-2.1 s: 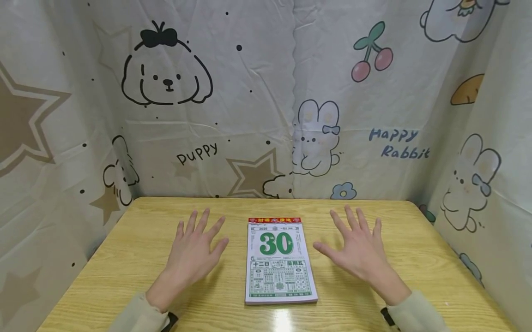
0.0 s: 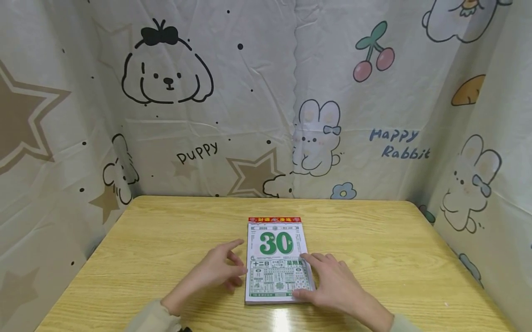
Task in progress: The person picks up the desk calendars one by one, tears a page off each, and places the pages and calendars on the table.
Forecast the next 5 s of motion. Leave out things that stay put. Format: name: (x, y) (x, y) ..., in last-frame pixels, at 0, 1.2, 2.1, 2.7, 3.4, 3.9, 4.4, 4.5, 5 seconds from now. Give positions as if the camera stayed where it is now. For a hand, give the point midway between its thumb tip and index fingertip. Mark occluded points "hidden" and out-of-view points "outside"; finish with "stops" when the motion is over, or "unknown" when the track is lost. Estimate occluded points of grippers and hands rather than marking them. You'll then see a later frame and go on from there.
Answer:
calendar page with green number 30: (278, 259) (278, 259) (278, 259) (279, 259) (279, 255) (282, 246) (288, 242) (289, 242) (291, 253)
right hand: (294, 271) (297, 272) (283, 279) (282, 279) (291, 271) (298, 263) (299, 241) (301, 243) (305, 247)

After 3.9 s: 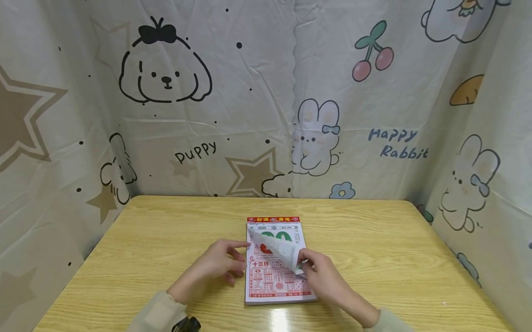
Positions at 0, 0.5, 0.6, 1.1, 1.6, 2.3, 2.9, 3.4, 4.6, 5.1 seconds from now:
calendar page with green number 30: (281, 246) (287, 242) (288, 242) (290, 253) stops
right hand: (297, 262) (298, 240) (300, 243) (304, 247) (302, 244) (304, 244) stops

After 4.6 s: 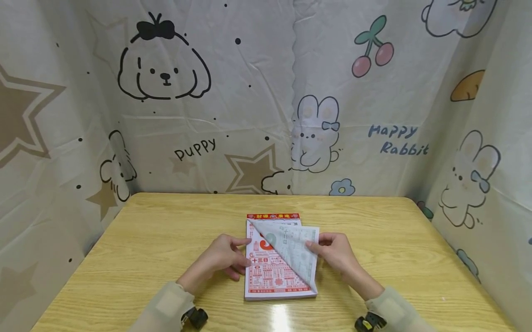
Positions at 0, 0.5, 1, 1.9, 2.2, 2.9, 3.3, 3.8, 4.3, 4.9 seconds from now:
calendar page with green number 30: (293, 248) (293, 248) (296, 247) (296, 247) (297, 248) (298, 247) (301, 246) (301, 246) (302, 245) (306, 243)
right hand: (306, 241) (307, 241) (308, 242) (309, 243) (310, 243) (310, 243) (315, 242) (316, 242) (317, 242) (324, 242)

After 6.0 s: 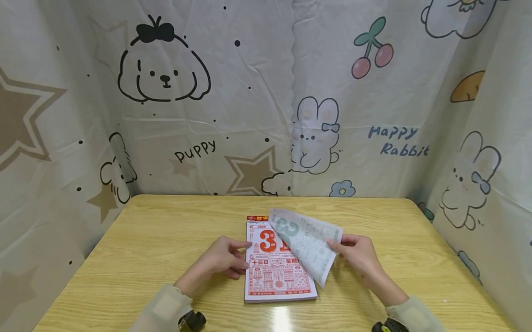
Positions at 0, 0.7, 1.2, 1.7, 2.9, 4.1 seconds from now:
calendar page with green number 30: (309, 243) (309, 242) (310, 242) (311, 242) (316, 242) (320, 242)
right hand: (328, 240) (329, 239) (329, 239) (329, 240) (336, 239) (341, 239)

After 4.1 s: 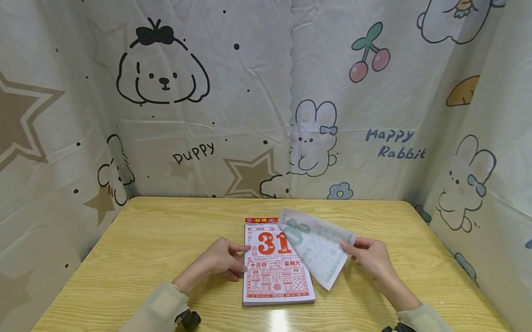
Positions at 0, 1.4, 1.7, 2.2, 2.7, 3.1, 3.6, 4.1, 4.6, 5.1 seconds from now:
calendar page with green number 30: (318, 244) (323, 244) (323, 243) (320, 246) (320, 246) (320, 246) (321, 247) (322, 247) (324, 247) (316, 256)
left hand: (251, 257) (250, 256) (251, 257) (251, 256) (250, 245) stops
right hand: (340, 241) (346, 240) (346, 239) (344, 231) (344, 239) (345, 240) (347, 241) (350, 240) (352, 239) (344, 247)

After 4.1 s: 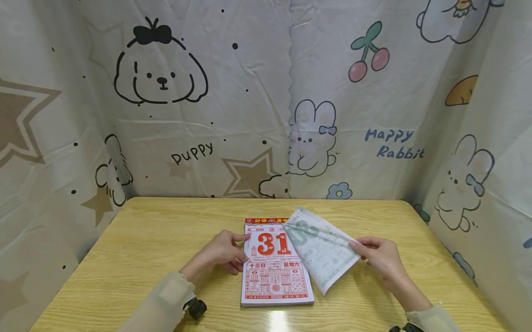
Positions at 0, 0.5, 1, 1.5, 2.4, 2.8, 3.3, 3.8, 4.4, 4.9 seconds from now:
calendar page with green number 30: (322, 247) (323, 247) (316, 256) (315, 256) (324, 248) (329, 248) (332, 247) (339, 235) (348, 240) (351, 237)
right hand: (349, 240) (351, 239) (343, 247) (339, 271) (348, 248) (354, 247) (359, 247) (368, 245) (381, 247) (384, 246)

